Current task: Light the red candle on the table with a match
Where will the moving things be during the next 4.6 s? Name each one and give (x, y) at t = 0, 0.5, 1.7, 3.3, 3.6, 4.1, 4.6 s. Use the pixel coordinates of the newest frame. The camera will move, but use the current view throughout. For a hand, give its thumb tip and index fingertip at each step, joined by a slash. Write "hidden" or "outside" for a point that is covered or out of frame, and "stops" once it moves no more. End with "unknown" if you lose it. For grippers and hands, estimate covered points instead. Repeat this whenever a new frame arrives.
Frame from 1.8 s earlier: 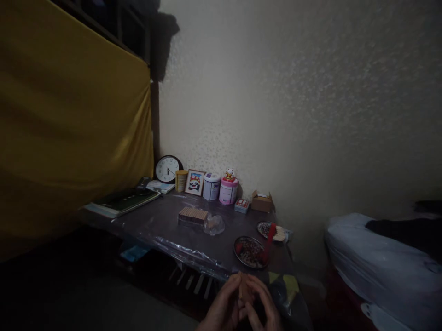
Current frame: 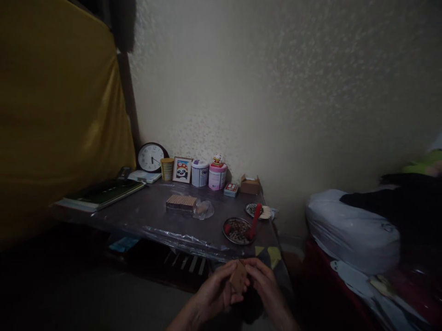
small brown matchbox: (238, 277) (237, 277) (234, 284) (234, 287) (235, 278) (229, 269) (229, 269)
wooden matchstick: hidden hidden hidden hidden (245, 262) (254, 257) (253, 260)
left hand: (236, 263)/(245, 265) (234, 263)/(246, 268) (234, 270)/(240, 269) (236, 275)/(244, 268) (234, 271)/(241, 260) (228, 262)/(235, 250) (230, 261)/(235, 249)
right hand: (246, 266)/(242, 267) (249, 263)/(247, 266) (244, 276)/(240, 280) (247, 276)/(244, 283) (252, 266)/(248, 266) (254, 261)/(253, 265) (251, 266)/(253, 268)

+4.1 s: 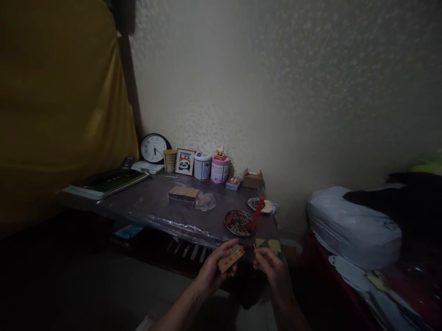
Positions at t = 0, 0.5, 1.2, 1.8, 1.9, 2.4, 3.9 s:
wooden matchstick: (255, 248) (254, 251) (254, 254) (251, 258) (249, 259) (244, 256) (248, 260)
right hand: (255, 252)/(254, 256) (252, 256)/(254, 259) (251, 256)/(255, 260) (249, 257)/(250, 257) (245, 259)/(247, 256) (234, 270)/(244, 249) (242, 266)/(247, 252)

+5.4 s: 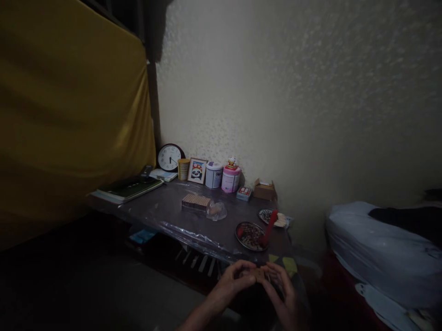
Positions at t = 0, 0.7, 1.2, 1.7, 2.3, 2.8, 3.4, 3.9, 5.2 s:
small brown matchbox: (256, 275) (255, 275) (254, 274) (249, 269) (252, 268) stops
wooden matchstick: (269, 278) (269, 278) (269, 278) (276, 269) (281, 268) (267, 269) (264, 269) stops
right hand: (264, 278)/(266, 266) (264, 278)/(266, 267) (262, 280)/(263, 269) (277, 271)/(273, 266) (281, 268)/(276, 264) (274, 274)/(265, 268) (271, 276)/(266, 271) stops

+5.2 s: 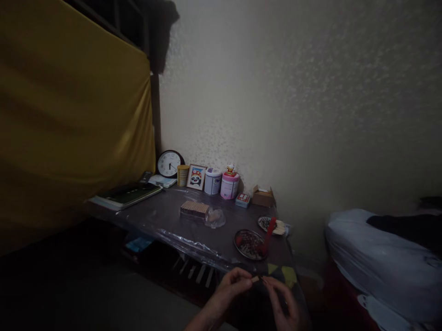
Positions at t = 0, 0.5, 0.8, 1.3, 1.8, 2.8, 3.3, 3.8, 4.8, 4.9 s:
small brown matchbox: (252, 280) (253, 280) (253, 281) (253, 280) (252, 277) (256, 269) (249, 266) (252, 276) stops
wooden matchstick: (262, 280) (262, 280) (263, 280) (262, 279) (264, 275) (288, 263) (304, 256) (297, 243) (284, 220) (284, 220)
left hand: (251, 282)/(251, 280) (250, 281)/(251, 281) (250, 283)/(251, 281) (250, 283)/(251, 281) (250, 279)/(252, 277) (252, 273)/(253, 271) (245, 265)/(247, 265) (252, 276)/(252, 278) stops
right hand: (269, 287)/(264, 284) (268, 287)/(264, 284) (268, 287)/(264, 284) (269, 288)/(264, 284) (274, 283)/(268, 280) (293, 270)/(290, 268) (317, 262)/(313, 259) unknown

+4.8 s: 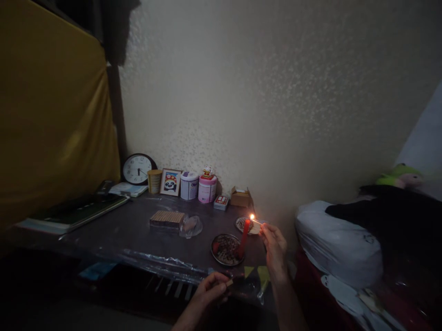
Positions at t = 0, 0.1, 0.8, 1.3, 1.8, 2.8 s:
wooden matchstick: (257, 222) (257, 222) (255, 220) (255, 220) (254, 219) (310, 236)
right hand: (263, 227)/(263, 227) (263, 226)/(263, 227) (261, 225)/(261, 224) (261, 225)/(261, 224) (260, 224)/(261, 224) (326, 233)/(332, 244)

